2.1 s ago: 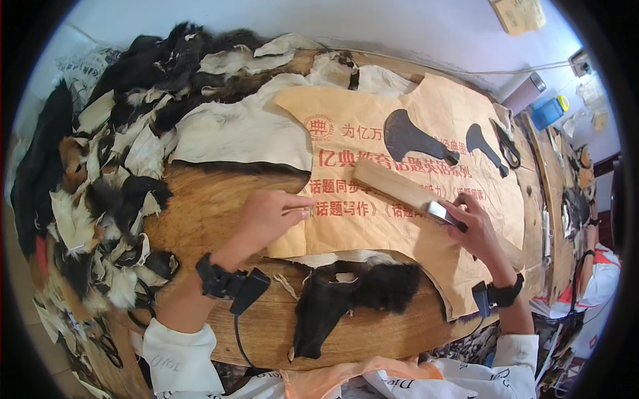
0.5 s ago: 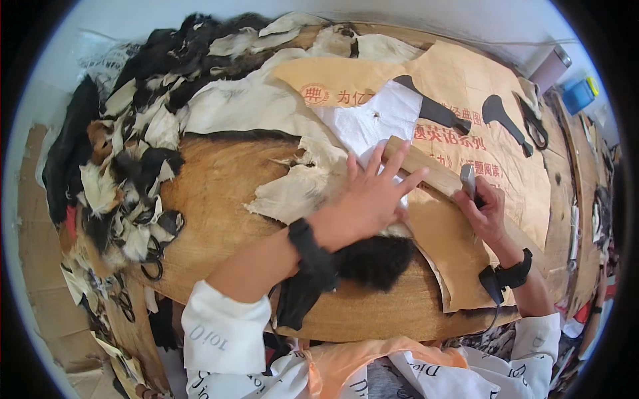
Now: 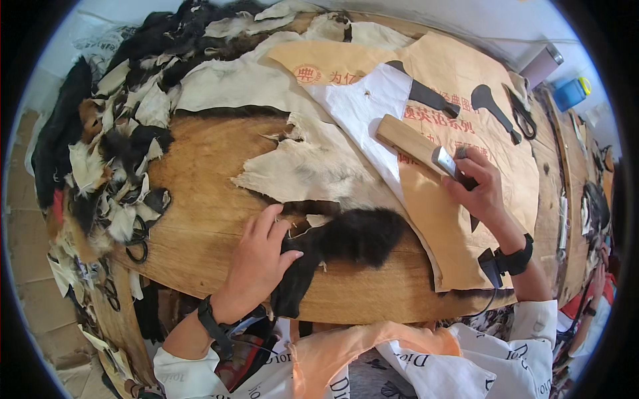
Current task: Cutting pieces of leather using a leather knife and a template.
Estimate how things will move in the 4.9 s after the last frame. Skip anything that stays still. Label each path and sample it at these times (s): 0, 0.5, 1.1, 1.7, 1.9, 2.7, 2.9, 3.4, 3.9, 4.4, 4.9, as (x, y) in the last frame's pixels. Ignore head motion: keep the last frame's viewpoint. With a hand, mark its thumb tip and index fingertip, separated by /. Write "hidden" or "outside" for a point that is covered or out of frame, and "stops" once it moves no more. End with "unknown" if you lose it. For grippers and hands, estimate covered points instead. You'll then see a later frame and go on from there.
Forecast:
tan paper template with red print: (424, 135) (424, 135) (424, 135) (424, 135) (424, 135) (426, 139) (423, 155) (427, 155) (433, 147) (455, 152) (434, 163)
wooden straightedge: (444, 168) (453, 173) (449, 172) (446, 173) (449, 177) (453, 186) (483, 176) (525, 178) (458, 181) (491, 197) (495, 194)
silver-handled leather knife: (455, 172) (478, 174) (468, 180) (452, 181) (453, 180) (474, 194) (509, 201) (556, 239) (479, 195) (508, 213) (499, 192)
irregular hide piece with black fur: (324, 199) (354, 204) (357, 211) (349, 205) (352, 205) (356, 211) stops
left hand: (299, 256)/(291, 220) (442, 285)/(454, 236) (360, 231)/(348, 188) (341, 182)/(331, 145) (333, 173)/(322, 133) (336, 101)/(334, 73) (348, 102)/(344, 90) (360, 77)/(353, 73) (354, 82)/(348, 79) (463, 116)/(465, 113) (426, 89)/(432, 78)
right hand: (448, 178)/(454, 168) (462, 180)/(470, 172) (459, 189)/(465, 179) (445, 192)/(444, 176) (448, 193)/(444, 172) (467, 207)/(465, 179) (503, 211)/(504, 185) (544, 245)/(555, 213) (478, 208)/(469, 178) (508, 224)/(505, 196) (491, 200)/(488, 176)

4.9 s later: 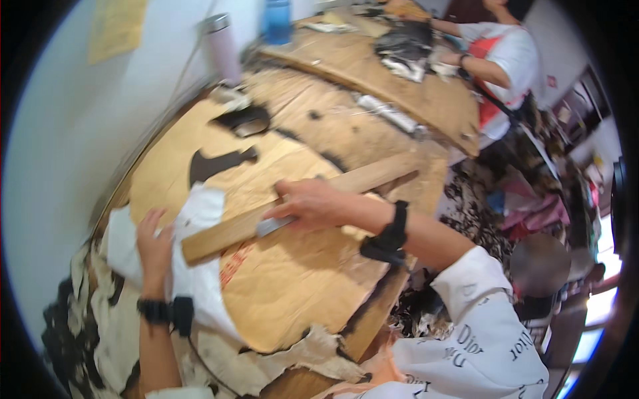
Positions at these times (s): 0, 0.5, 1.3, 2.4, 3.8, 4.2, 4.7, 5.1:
tan paper template with red print: (245, 244) (171, 256) stops
silver-handled leather knife: (285, 221) (303, 204) stops
irregular hide piece with black fur: (235, 364) (235, 364) (235, 364) (232, 356) (220, 357) stops
needle with white thread: hidden (362, 110) (304, 137) (192, 309) (178, 311) (171, 330) (172, 331) (166, 328)
left hand: (168, 229)/(163, 214) (128, 328)/(125, 318) (179, 335)/(180, 330) (179, 330)/(178, 328) (168, 343)/(165, 341) (174, 338)/(167, 330) (169, 334)/(168, 332) (166, 335)/(165, 328)
right hand: (293, 226)/(267, 218) (387, 111)/(385, 110) (321, 124)/(303, 128) (193, 311)/(196, 310) (179, 304)/(177, 307) (174, 326)/(167, 322) (178, 332)/(172, 327) (172, 327)/(168, 325)

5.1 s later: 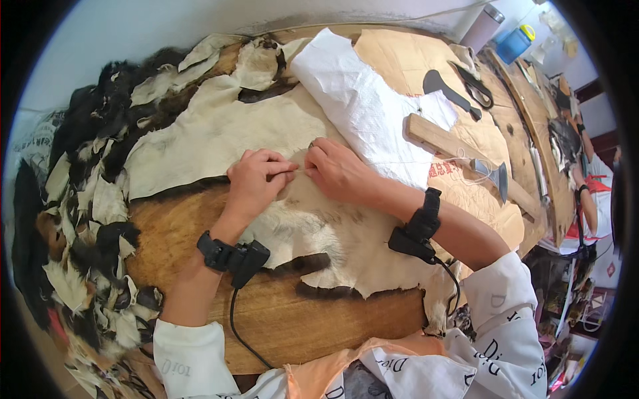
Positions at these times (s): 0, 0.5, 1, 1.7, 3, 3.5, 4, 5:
irregular hide piece with black fur: (339, 239) (335, 234) (333, 236) (334, 242) (335, 234) (335, 238) (330, 229) (327, 235)
needle with white thread: (303, 169) (312, 167) (303, 172) (291, 170) (414, 106) (310, 172) (343, 258) (393, 300)
left hand: (287, 175)/(293, 168) (288, 176)/(293, 173) (290, 176)/(293, 173) (288, 174)/(293, 169) (291, 181)/(293, 174) (292, 182)/(297, 175) (275, 187)/(294, 177) (265, 183)/(280, 174)
right hand: (310, 172)/(311, 167) (317, 161)/(314, 158) (309, 166)/(313, 154) (308, 178)/(300, 163) (441, 94)/(430, 87) (319, 176)/(320, 172) (373, 282)/(357, 271) (433, 320)/(428, 327)

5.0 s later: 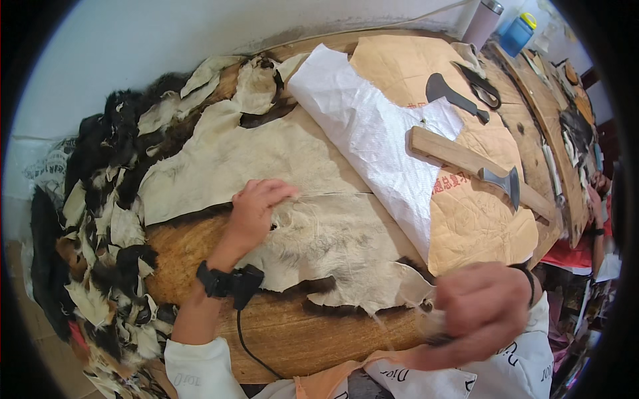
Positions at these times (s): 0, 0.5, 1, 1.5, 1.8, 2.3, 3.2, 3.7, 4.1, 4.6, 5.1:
irregular hide piece with black fur: (339, 254) (344, 257) (346, 257) (345, 257) (345, 257) (352, 254) (345, 253) (360, 262) stops
needle with white thread: (389, 334) (325, 225) (342, 237) (388, 345) (343, 264) (409, 231) (407, 254) (484, 265) (499, 238) (555, 207) (556, 207)
left hand: (277, 203)/(292, 193) (312, 189)/(312, 177) (308, 191)/(308, 189) (299, 192)/(299, 187) (327, 243)/(329, 232) (305, 193)/(304, 194) (301, 192)/(299, 188) (318, 194)/(317, 194) (298, 195)/(294, 201) (272, 180)/(265, 193) (299, 237)/(280, 203)
right hand: (428, 356)/(419, 365) (354, 255)/(353, 252) (362, 239)/(361, 238) (449, 377)/(441, 379) (364, 260)/(359, 257) (432, 241)/(430, 236) (423, 263)/(418, 262) (509, 273)/(505, 266) (507, 244)/(506, 241) (565, 199)/(564, 201) (560, 177)/(560, 178)

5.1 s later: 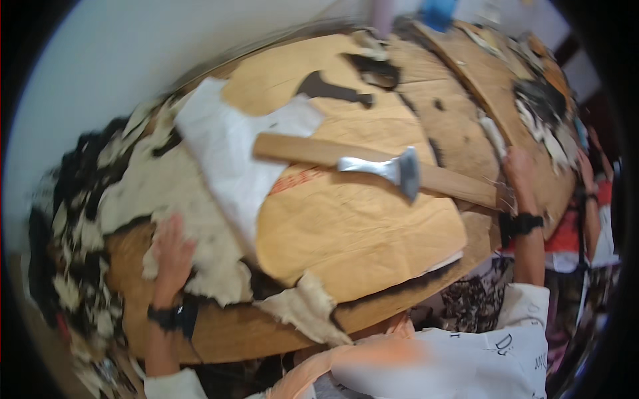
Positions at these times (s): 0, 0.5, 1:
silver-handled leather knife: (387, 170) (379, 163) (296, 148)
irregular hide piece with black fur: (220, 264) (214, 253) (211, 258)
left hand: (190, 243)/(176, 217) (271, 298)/(254, 263) (278, 322)/(269, 297)
right hand: (507, 153)/(508, 154) (386, 172)/(378, 152) (318, 133)/(291, 138)

